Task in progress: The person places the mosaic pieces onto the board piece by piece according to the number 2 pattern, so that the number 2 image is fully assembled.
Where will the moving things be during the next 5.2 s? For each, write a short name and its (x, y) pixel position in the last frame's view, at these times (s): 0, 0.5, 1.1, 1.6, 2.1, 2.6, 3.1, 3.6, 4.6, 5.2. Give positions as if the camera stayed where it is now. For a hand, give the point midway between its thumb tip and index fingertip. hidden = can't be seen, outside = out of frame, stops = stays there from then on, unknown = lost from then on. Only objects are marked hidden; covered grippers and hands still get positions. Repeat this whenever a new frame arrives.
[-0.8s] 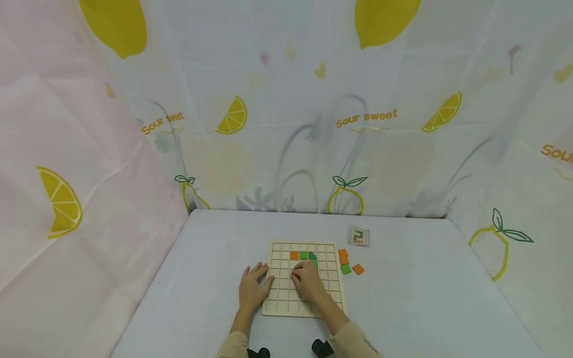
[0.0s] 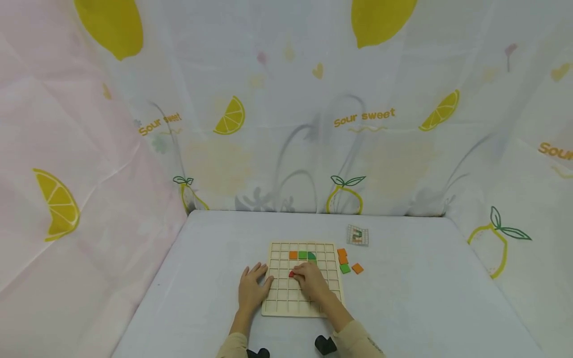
right hand: (288, 275) (289, 279) (293, 282) (343, 265) (352, 270) (325, 266) (292, 274) (287, 274) (303, 269) (351, 269)

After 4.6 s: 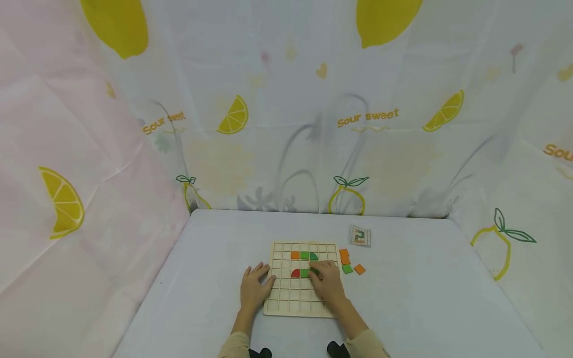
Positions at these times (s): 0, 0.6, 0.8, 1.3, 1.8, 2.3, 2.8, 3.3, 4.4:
orange square tile: (360, 270) (360, 268) (361, 268) (359, 270) (326, 265) (298, 273) (294, 277) (336, 266) hidden
right hand: (305, 269) (353, 269) (356, 270) (356, 272) (323, 269) (295, 276) (291, 278) (333, 270) (344, 266)

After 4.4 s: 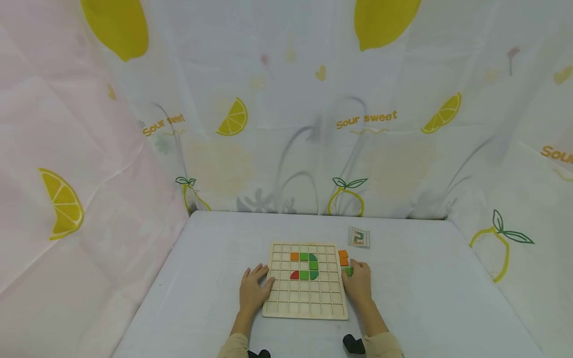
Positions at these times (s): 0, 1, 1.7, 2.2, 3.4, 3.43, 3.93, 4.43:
green square tile: (349, 271) (300, 274) (292, 278) (290, 283) stops
right hand: (343, 267) (294, 275) (285, 280) (284, 286) (299, 275) (304, 271) (358, 266) (360, 271)

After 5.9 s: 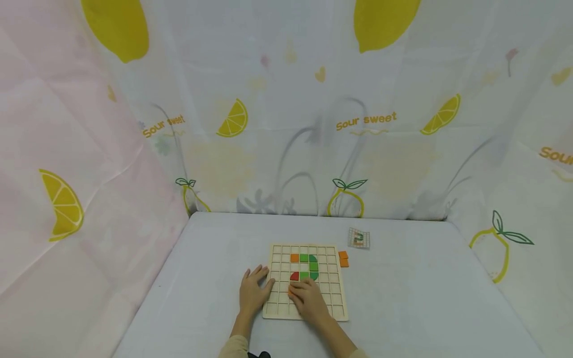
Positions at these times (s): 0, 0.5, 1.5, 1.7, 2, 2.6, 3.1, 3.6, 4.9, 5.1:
orange square tile: (344, 264) (344, 264) (344, 264) (344, 264) (344, 264) (343, 260) (344, 266) (348, 266) (350, 280) (325, 285)
orange square tile: (343, 256) (343, 256) (343, 256) (343, 256) (343, 256) (342, 255) (344, 261) (354, 264) stops
right hand: (283, 292) (284, 298) (284, 299) (296, 288) (335, 259) (338, 256) (338, 263) (343, 267) (346, 282) (322, 287)

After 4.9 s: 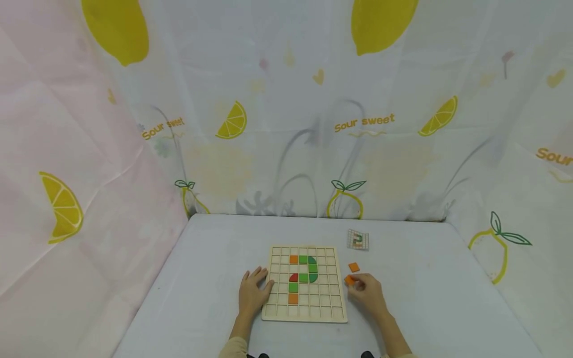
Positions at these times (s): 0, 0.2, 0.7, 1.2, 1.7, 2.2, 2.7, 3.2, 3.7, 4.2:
orange square tile: (349, 281) (324, 286) (299, 295) (300, 297) stops
orange square tile: (354, 266) (354, 266) (354, 266) (354, 266) (354, 266) (354, 266) (354, 266) (354, 266) (353, 268) (336, 276)
right hand: (346, 284) (321, 288) (296, 297) (290, 296) (293, 299) (294, 303) (289, 300) (305, 291) (346, 267) (329, 278)

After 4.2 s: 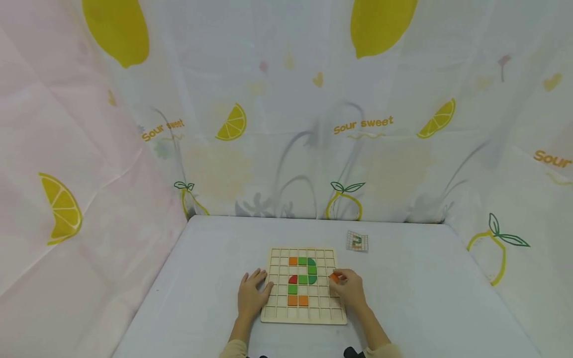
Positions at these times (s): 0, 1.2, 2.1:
orange square tile: (335, 277) (312, 302) (313, 301)
right hand: (328, 279) (303, 308) (301, 302)

